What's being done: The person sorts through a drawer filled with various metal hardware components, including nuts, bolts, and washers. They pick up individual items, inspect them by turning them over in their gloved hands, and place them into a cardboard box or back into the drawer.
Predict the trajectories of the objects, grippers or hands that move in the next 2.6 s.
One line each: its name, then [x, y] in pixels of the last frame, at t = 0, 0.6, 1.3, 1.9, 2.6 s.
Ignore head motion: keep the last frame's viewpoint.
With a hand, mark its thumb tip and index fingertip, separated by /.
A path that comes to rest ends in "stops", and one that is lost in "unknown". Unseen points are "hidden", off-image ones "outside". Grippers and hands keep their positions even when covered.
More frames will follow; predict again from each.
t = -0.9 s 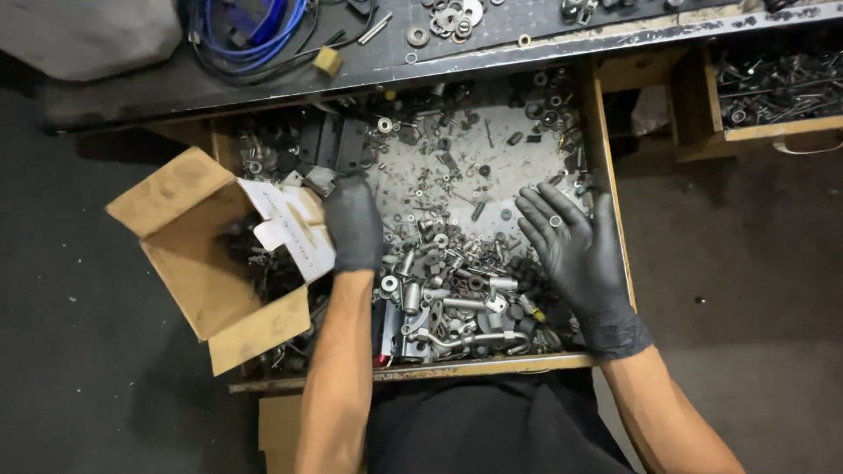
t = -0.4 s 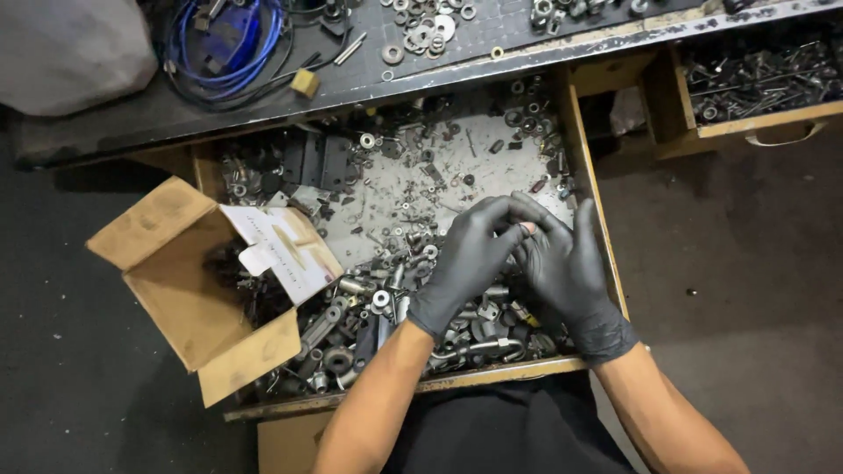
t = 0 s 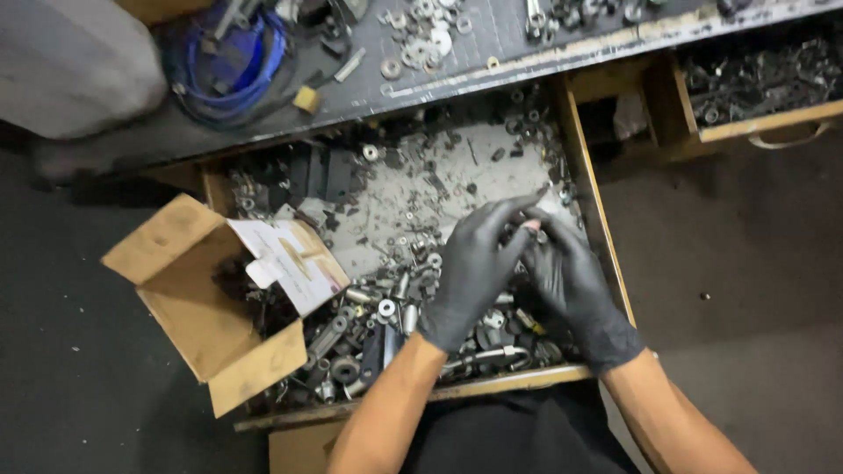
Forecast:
left hand: [535, 226]/[533, 201] [469, 269]/[471, 246] [444, 151]/[435, 142] [488, 178]/[483, 174] [500, 155]/[505, 149]
right hand: [561, 206]/[525, 202] outside [562, 200]/[548, 183] [550, 204]/[542, 186] [576, 195]/[567, 175]

